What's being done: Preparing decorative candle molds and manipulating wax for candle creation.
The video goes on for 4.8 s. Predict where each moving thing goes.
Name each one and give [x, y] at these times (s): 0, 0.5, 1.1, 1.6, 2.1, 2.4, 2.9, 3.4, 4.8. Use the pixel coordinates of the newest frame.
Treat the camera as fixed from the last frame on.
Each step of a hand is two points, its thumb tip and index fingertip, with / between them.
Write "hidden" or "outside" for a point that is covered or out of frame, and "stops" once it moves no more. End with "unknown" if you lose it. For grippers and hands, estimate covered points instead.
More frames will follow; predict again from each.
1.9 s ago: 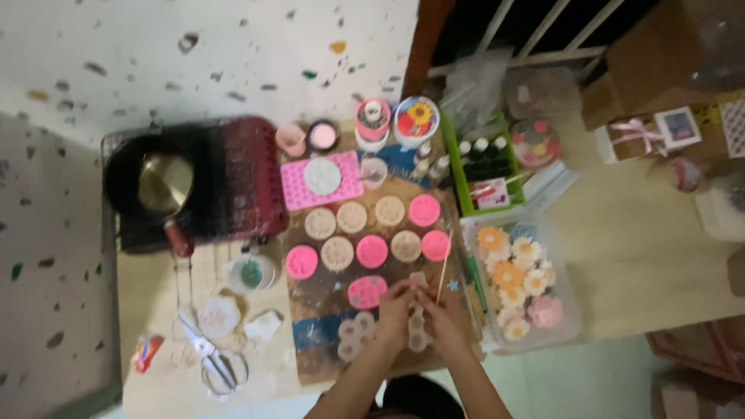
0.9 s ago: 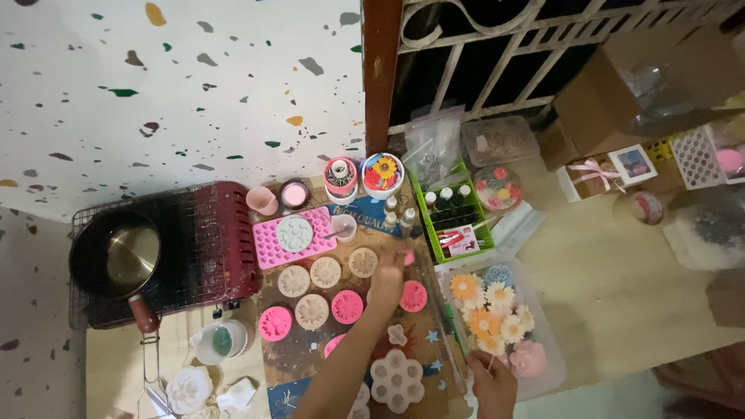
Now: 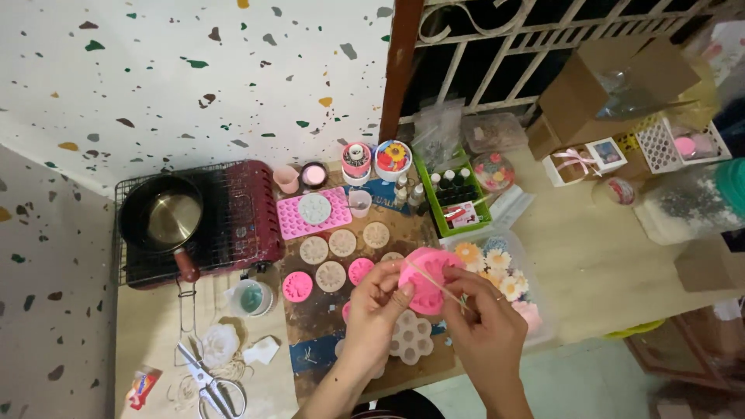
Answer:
thin wooden skewer: [436, 284] [435, 289] [421, 287] [408, 277] [450, 232] [446, 220] [441, 228] [454, 320] [339, 316]
round pink silicone mold: [431, 280] [428, 287] [426, 287] [416, 283] [413, 265] [412, 233] [413, 227] stops
left hand: [410, 284]/[411, 265] [414, 298]/[412, 273] [418, 305]/[410, 281] [411, 300]/[405, 281] [386, 269]/[392, 263] [321, 319]/[330, 315] [296, 368]/[293, 370] [311, 356]/[303, 352] [308, 349]/[306, 351]
right hand: [446, 294]/[451, 287] [446, 300]/[453, 291] [442, 303]/[447, 293] [427, 296]/[433, 284] [426, 261]/[428, 266] [420, 236]/[428, 248] [421, 252]/[428, 255] [444, 345]/[444, 357] [336, 345]/[336, 343]

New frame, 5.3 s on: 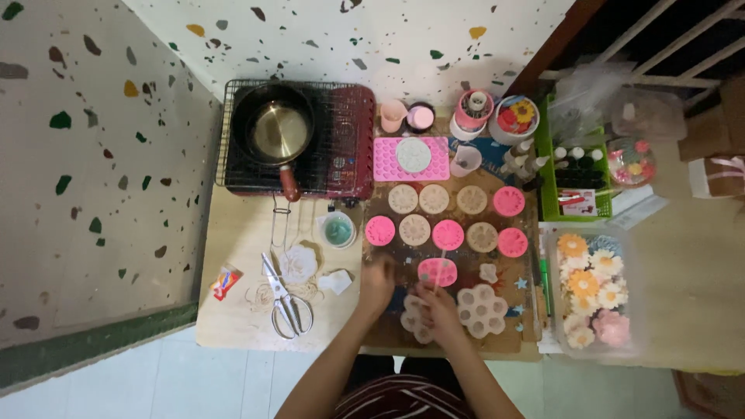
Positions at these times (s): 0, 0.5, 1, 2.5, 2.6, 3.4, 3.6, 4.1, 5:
thin wooden skewer: [440, 268] [507, 309] [507, 291] [527, 361] [531, 370] [595, 370] [635, 357] [568, 316] [519, 248]
round pink silicone mold: [380, 230] [388, 237] [411, 246] [509, 328] [513, 330] [496, 325] [489, 318] [467, 305] [443, 255]
left hand: [392, 267]/[389, 259] [391, 253]/[393, 232] [409, 258]/[402, 247] [493, 354]/[472, 314] [494, 358]/[470, 317] [478, 313]/[485, 284] [469, 308]/[479, 288] [448, 294]/[458, 278] [424, 243]/[432, 231]
right hand: [423, 287]/[419, 286] [477, 330]/[473, 325] [479, 317]/[475, 311] [510, 345]/[554, 360] [513, 350]/[562, 368] [553, 348]/[560, 345] [541, 335]/[558, 331] [520, 304]/[542, 305] [491, 250]/[505, 246]

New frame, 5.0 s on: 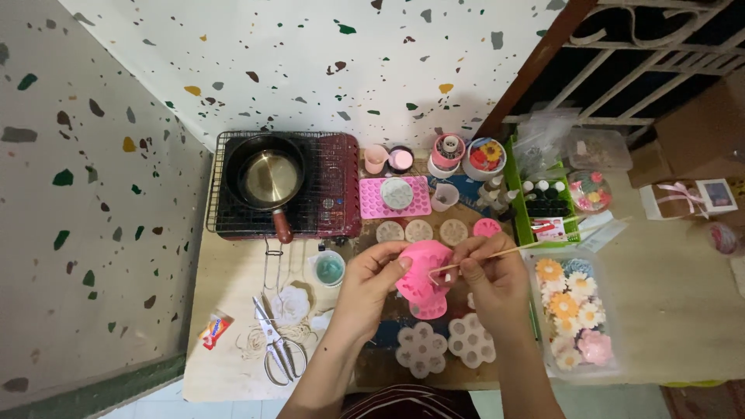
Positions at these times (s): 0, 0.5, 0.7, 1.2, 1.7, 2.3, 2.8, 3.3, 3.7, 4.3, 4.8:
thin wooden skewer: [487, 257] [478, 280] [503, 300] [501, 311] [500, 329] [518, 331] [509, 324] [516, 331] [513, 332] [511, 333] [504, 341]
round pink silicone mold: [425, 271] [410, 248] [417, 261] [423, 298] [440, 335] [454, 350] [452, 350] [450, 357] [452, 364] [451, 367] [443, 350]
left hand: [407, 261]/[414, 251] [384, 239]/[393, 227] [388, 250]/[396, 236] [395, 275]/[391, 248] [406, 293]/[402, 266] [416, 302]/[409, 276] [415, 302]/[409, 278] [414, 305]/[408, 283] [414, 309]/[409, 285] [417, 310]/[411, 287] [403, 299]/[406, 276]
right hand: [464, 261]/[476, 256] [452, 284]/[460, 277] [444, 285]/[455, 282] [456, 298]/[473, 296] [458, 317]/[473, 317] [474, 320]/[484, 319] [471, 320]/[485, 320] [470, 324]/[484, 324] [475, 324]/[490, 324] [472, 324]/[484, 324] [487, 349]/[495, 344]

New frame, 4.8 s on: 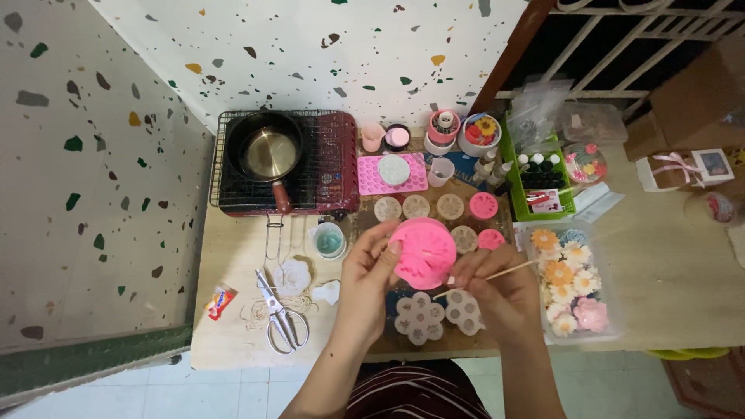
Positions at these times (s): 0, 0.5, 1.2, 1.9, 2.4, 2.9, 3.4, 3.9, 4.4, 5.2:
thin wooden skewer: [489, 277] [506, 255] [536, 313] [508, 304] [487, 309] [473, 281] [451, 261] [490, 265] [509, 300] [513, 246]
round pink silicone mold: [423, 253] [384, 227] [377, 241] [373, 246] [372, 233] stops
round beige silicone mold: hidden [403, 236] [403, 236] [403, 236] [403, 236] [403, 236] [403, 236] [403, 236] [403, 221] [460, 232]
left hand: [395, 244]/[399, 226] [378, 230]/[372, 220] [368, 240]/[363, 234] [371, 256]/[366, 252] [371, 257]/[367, 270] [359, 292]/[360, 285] [421, 281]/[414, 280] [400, 226]/[398, 213] [407, 229]/[412, 210] [445, 223]/[447, 210]
right hand: [473, 285]/[481, 281] [479, 251]/[469, 241] [514, 310]/[506, 303] [489, 303]/[481, 299] [488, 308]/[477, 307] [461, 307]/[456, 308] [429, 279]/[426, 274] [467, 283]/[463, 287] [482, 320]/[477, 316] [484, 255]/[483, 247]

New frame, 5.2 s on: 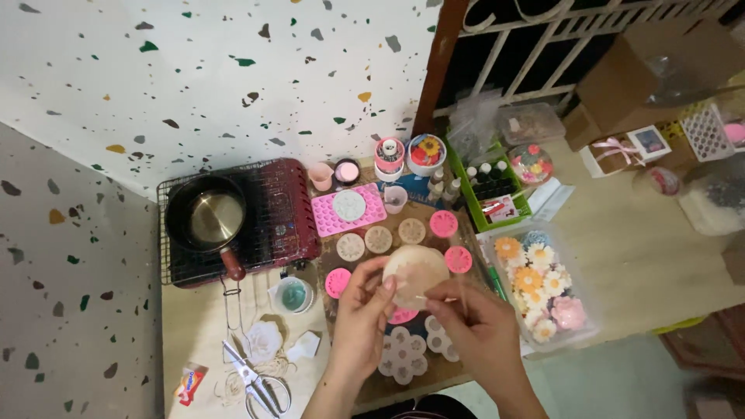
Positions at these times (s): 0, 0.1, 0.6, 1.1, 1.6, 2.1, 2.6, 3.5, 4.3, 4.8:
thin wooden skewer: [461, 291] [449, 276] [427, 296] [408, 306] [394, 319] [445, 326] [520, 363] [520, 388] [508, 364] [521, 326]
round beige silicone mold: [416, 276] [417, 285] [420, 298] [423, 301] [425, 303] [426, 304] [441, 324] [443, 336] [435, 321] [417, 297]
left hand: [390, 280]/[391, 263] [391, 288]/[393, 269] [393, 311]/[395, 288] [401, 315]/[401, 292] [410, 320]/[403, 295] [401, 314]/[402, 293] [413, 330]/[414, 307] [411, 341]/[413, 315] [411, 328]/[410, 308] [394, 298]/[395, 287]
right hand: [435, 306]/[433, 297] [436, 305]/[437, 297] [437, 319]/[445, 306] [439, 324]/[444, 308] [434, 327]/[435, 312] [445, 333]/[446, 313] [508, 357]/[522, 347] [496, 368]/[519, 373] [470, 343]/[486, 343] [521, 314]/[508, 304]

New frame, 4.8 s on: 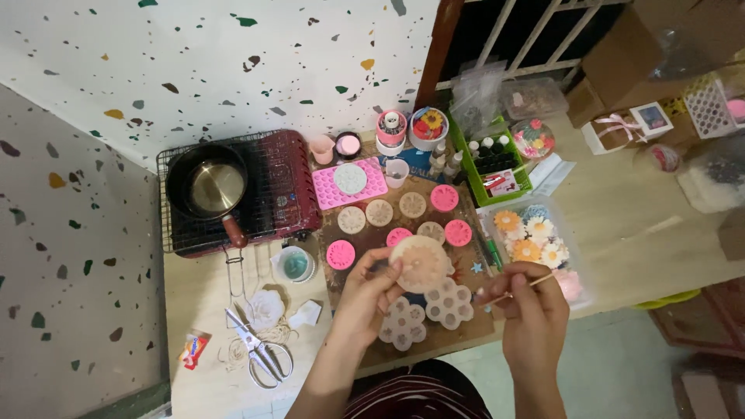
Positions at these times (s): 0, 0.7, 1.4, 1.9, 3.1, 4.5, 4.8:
thin wooden skewer: [520, 289] [564, 326] [506, 305] [436, 295] [487, 286] [461, 277] [456, 271]
round beige silicone mold: [418, 263] [375, 249] [372, 243] stops
round pink silicone mold: [398, 237] [398, 237] [398, 237] [398, 237] [405, 225] [475, 282] [470, 280]
left hand: [395, 263]/[396, 253] [379, 239]/[378, 234] [354, 315]/[343, 306] [383, 301]/[381, 300] [407, 257]/[411, 234] [450, 281]/[447, 266] [452, 281]/[447, 267]
right hand: [521, 277]/[509, 268] [537, 356]/[527, 351] [489, 320]/[489, 319] [421, 306]/[416, 302] [495, 318]/[492, 311] [485, 292]/[488, 278] [476, 288]/[478, 276]

